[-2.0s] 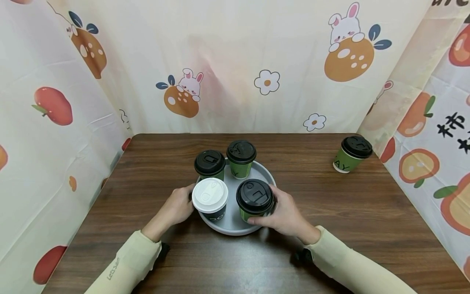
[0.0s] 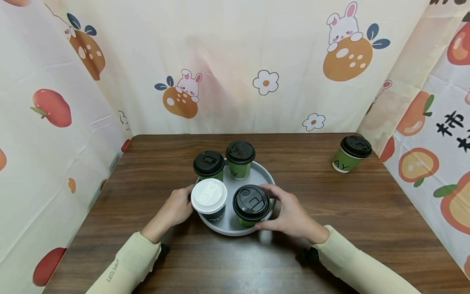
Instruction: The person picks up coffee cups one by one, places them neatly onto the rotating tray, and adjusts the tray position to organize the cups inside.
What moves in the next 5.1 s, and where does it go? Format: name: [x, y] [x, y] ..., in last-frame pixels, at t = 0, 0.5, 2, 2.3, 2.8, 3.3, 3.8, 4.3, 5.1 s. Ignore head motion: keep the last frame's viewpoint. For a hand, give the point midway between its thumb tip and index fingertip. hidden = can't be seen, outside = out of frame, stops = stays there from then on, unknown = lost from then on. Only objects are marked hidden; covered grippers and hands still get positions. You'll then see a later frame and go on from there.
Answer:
right hand: [257, 208] [266, 204] [273, 182] [273, 178] [272, 173] [271, 170] [269, 168] [267, 167] [262, 166]

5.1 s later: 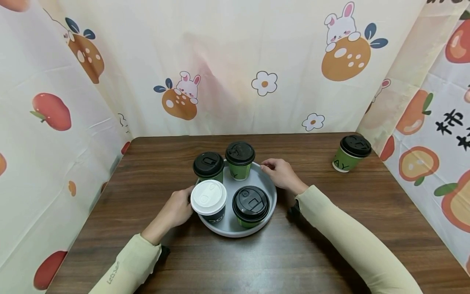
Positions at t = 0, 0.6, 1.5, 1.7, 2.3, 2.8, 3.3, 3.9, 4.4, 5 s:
green coffee cup with black lid: [250, 207] [250, 207] [249, 207] [249, 207] [247, 208] [245, 209] [242, 210] [238, 210] [236, 210] [231, 210]
dark coffee cup with white lid: [209, 201] [209, 201] [209, 200] [208, 200] [208, 199] [207, 197] [206, 195] [205, 193] [204, 191] [204, 187]
green coffee cup with black lid: [209, 169] [209, 169] [210, 169] [210, 169] [211, 168] [213, 167] [214, 165] [216, 165] [218, 164] [221, 162]
green coffee cup with black lid: [239, 160] [239, 160] [241, 161] [241, 161] [243, 161] [244, 162] [246, 162] [248, 163] [251, 164] [252, 165]
left hand: [198, 194] [198, 195] [198, 193] [198, 193] [193, 191] [190, 190] [188, 190] [186, 192] stops
right hand: [261, 167] [260, 167] [260, 168] [260, 169] [262, 171] [264, 173] [266, 176] [268, 178] [269, 181] [271, 185]

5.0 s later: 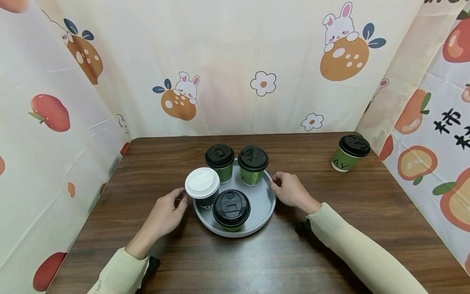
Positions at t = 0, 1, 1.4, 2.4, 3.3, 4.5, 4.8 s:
green coffee cup with black lid: [231, 210] [224, 209] [221, 208] [213, 205] [209, 201] stops
dark coffee cup with white lid: [203, 188] [204, 182] [204, 179] [208, 173] [211, 169] stops
green coffee cup with black lid: [220, 163] [227, 161] [229, 161] [237, 160] [241, 160] stops
green coffee cup with black lid: [252, 165] [257, 169] [259, 170] [263, 177] [264, 181] stops
left hand: [185, 194] [188, 195] [189, 194] [190, 194] [189, 191] [195, 190] [196, 190]
right hand: [270, 185] [274, 194] [274, 197] [273, 209] [270, 217] unknown

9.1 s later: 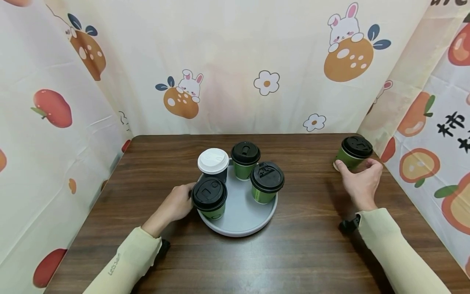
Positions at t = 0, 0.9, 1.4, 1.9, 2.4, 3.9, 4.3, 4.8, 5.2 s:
green coffee cup with black lid: [352, 154] [352, 154] [352, 154] [353, 154] [353, 154] [344, 158] [341, 160] [337, 163] [332, 165]

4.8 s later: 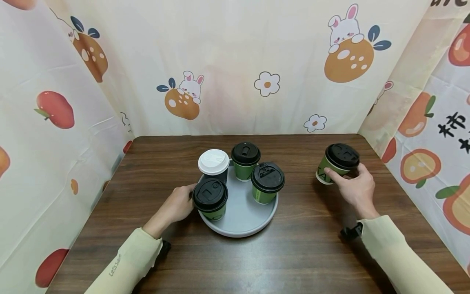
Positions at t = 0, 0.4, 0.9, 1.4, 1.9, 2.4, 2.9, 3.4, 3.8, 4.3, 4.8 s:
green coffee cup with black lid: [337, 163] [332, 166] [327, 170] [321, 174] [318, 180] [312, 186] [306, 192] [300, 196] [293, 200] [285, 204] [279, 206]
right hand: [339, 167] [333, 169] [327, 173] [322, 179] [319, 184] [313, 191] [307, 197] [300, 202] [293, 207] [285, 212] [279, 213]

